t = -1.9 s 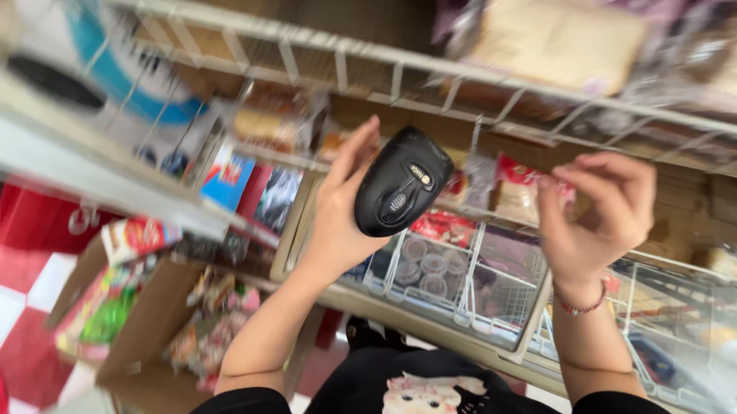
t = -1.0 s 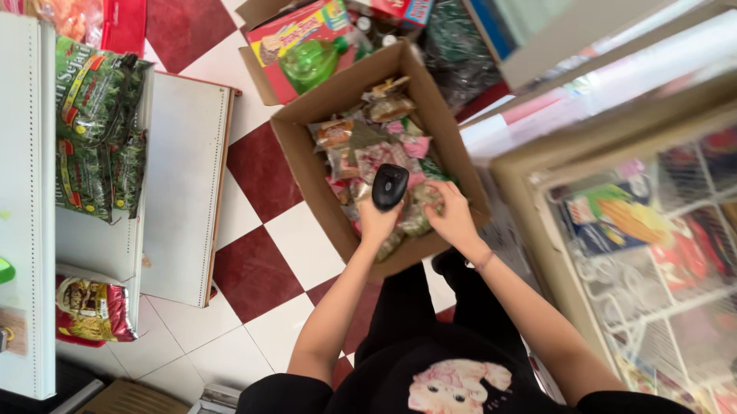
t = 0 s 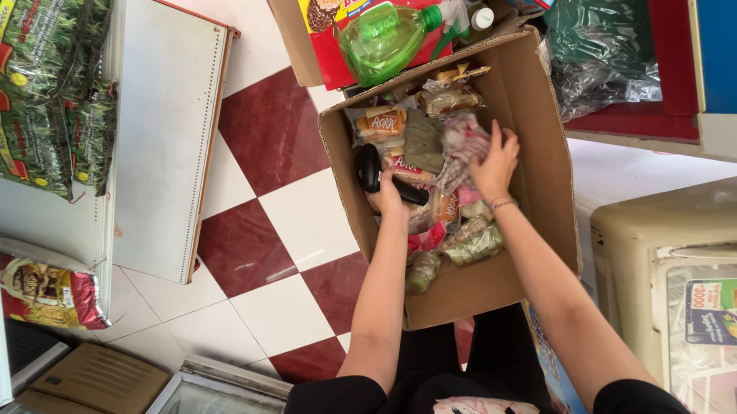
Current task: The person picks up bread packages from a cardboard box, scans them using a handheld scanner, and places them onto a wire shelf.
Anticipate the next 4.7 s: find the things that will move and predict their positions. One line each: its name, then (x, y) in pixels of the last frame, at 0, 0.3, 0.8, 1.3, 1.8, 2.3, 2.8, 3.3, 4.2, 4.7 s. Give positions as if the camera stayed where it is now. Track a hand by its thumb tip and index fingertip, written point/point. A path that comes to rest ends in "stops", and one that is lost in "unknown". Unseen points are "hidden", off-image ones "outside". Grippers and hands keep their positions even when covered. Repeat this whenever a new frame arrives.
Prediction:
black handheld barcode scanner: (370, 169) (380, 171) (512, 303) outside outside outside outside outside outside outside
red and white checkered cloth: (464, 147) (472, 176) stops
clear Aoka bread pack with red label: (412, 175) (412, 175) (472, 199) outside outside outside outside outside outside outside
left hand: (392, 169)/(375, 166) (406, 178)/(389, 172) (504, 320)/(505, 288) outside outside outside outside outside outside outside
right hand: (477, 155)/(495, 122) (431, 163)/(438, 148) (493, 180)/(444, 182) outside/(689, 355) outside outside outside outside outside outside

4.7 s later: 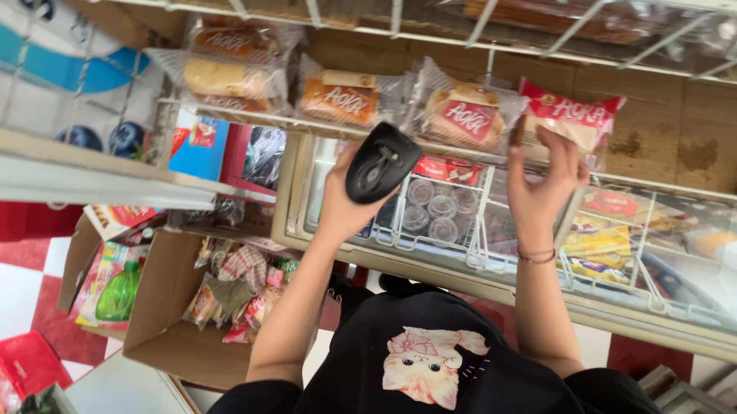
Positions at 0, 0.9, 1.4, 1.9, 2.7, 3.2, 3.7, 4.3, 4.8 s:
black handheld barcode scanner: (381, 163) (269, 299) (254, 293) (257, 282) (244, 297) (244, 309) (309, 313) (259, 274) (383, 132)
orange Aoka bread roll pack: (201, 305) (201, 305) (201, 305) (237, 269) (135, 287) (224, 266) (274, 235) (303, 243) hidden
left hand: (396, 185)/(379, 150) (285, 300)/(277, 298) (263, 287)/(256, 294) (266, 278)/(263, 281) (255, 312)/(237, 292) (263, 312)/(253, 305) (326, 331)/(310, 294) (309, 291)/(292, 272) (463, 213)/outside
right hand: (508, 154)/(532, 131) (289, 285)/(281, 279) (274, 274)/(270, 267) (277, 265)/(283, 251) (239, 236)/(217, 263) (292, 220)/(266, 241) (320, 213)/(314, 194) (411, 204)/(439, 138) outside

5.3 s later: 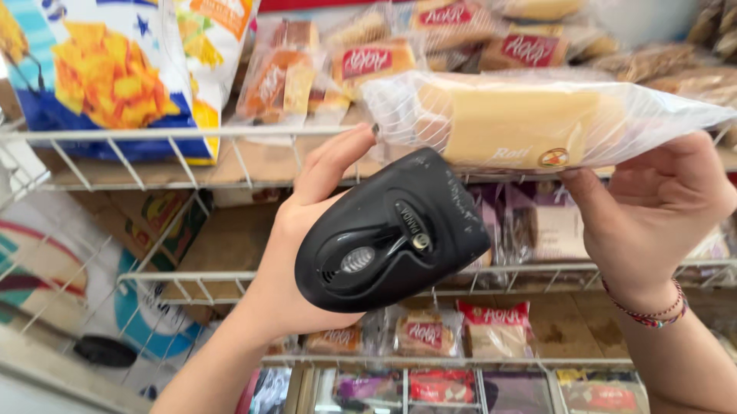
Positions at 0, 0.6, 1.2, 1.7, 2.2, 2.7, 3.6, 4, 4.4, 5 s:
black handheld barcode scanner: (391, 233) (443, 164) (447, 141) (371, 314) outside outside outside outside outside outside
orange Aoka bread roll pack: (530, 121) (525, 92) (524, 144) (467, 140) hidden hidden hidden hidden hidden hidden
left hand: (399, 273)/(407, 202) (439, 229)/(443, 120) (448, 196)/(438, 171) (382, 347)/(378, 301) outside outside outside outside outside outside
right hand: (571, 166)/(616, 137) (593, 134)/(622, 108) (561, 155)/(564, 146) (558, 263)/(561, 245) outside outside outside outside outside outside

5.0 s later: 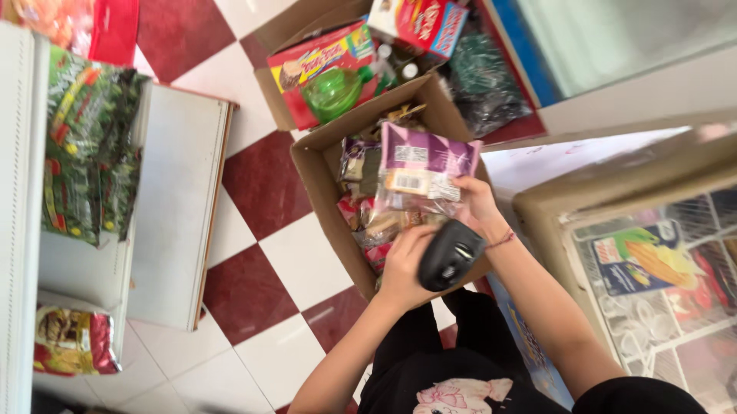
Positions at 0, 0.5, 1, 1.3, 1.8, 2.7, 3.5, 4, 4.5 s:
black handheld barcode scanner: (450, 255) (512, 293) (626, 363) (601, 338) (618, 358) outside outside outside hidden
purple Aoka toast pack: (424, 173) (635, 271) outside outside (679, 408) outside hidden hidden hidden
left hand: (455, 274)/(439, 236) (526, 323)/(518, 299) (614, 411)/(654, 305) (593, 394)/(615, 313) (600, 399)/(630, 362) outside outside outside unknown
right hand: (451, 181)/(427, 171) (602, 259)/(606, 223) (651, 312)/(675, 277) (647, 367)/(727, 337) (650, 385)/(658, 352) outside outside outside outside

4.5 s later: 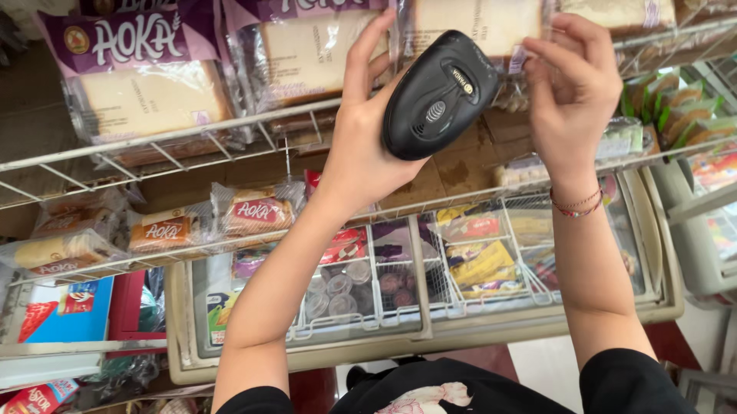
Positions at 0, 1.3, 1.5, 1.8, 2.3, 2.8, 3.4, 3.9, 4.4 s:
black handheld barcode scanner: (439, 97) (429, 122) (434, 108) (419, 118) (416, 179) (258, 344) outside outside outside
purple Aoka toast pack: (474, 21) (480, 11) (480, 6) (483, 13) (483, 13) hidden hidden hidden hidden
clear pack of green rolls: hidden hidden hidden hidden hidden hidden outside (232, 402) (192, 406)
left hand: (435, 137)/(435, 73) (421, 175)/(437, 101) (432, 160)/(440, 60) (415, 173)/(426, 101) (427, 224)/(416, 160) (272, 360)/(260, 354) outside outside outside
right hand: (535, 60)/(532, 38) (545, 75)/(534, 47) (535, 70)/(534, 40) (549, 73)/(541, 65) (523, 145)/(528, 120) (268, 281)/(262, 275) outside (248, 392)/(230, 386) (205, 399)/(203, 385)

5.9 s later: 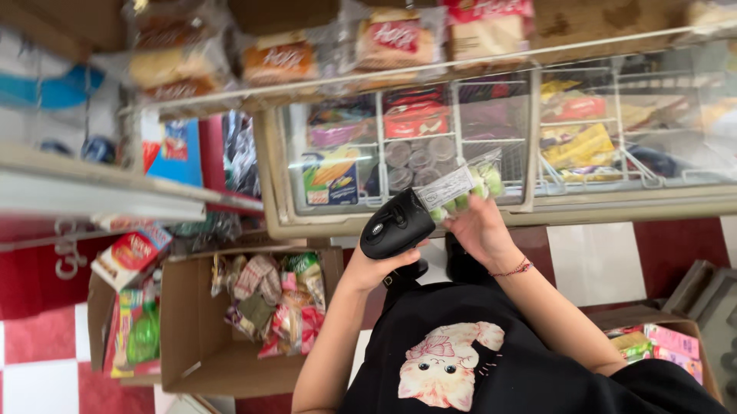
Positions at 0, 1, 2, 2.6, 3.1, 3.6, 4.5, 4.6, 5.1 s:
black handheld barcode scanner: (396, 225) outside outside outside (726, 28) (525, 176) (248, 370) (237, 368) (272, 319)
clear pack of green rolls: (461, 189) outside outside (726, 32) (698, 56) (698, 56) hidden hidden hidden
left hand: (416, 257)/(412, 220) outside/(734, 14) outside outside/(733, 20) outside/(718, 19) (548, 196)/(532, 190) (266, 364)/(257, 367) (254, 361)/(248, 363) (279, 319)/(278, 320)
right hand: (468, 197)/(454, 176) outside outside outside outside (600, 155)/(606, 138) (279, 337)/(267, 334) (268, 329)/(259, 326) (264, 317)/(264, 313)

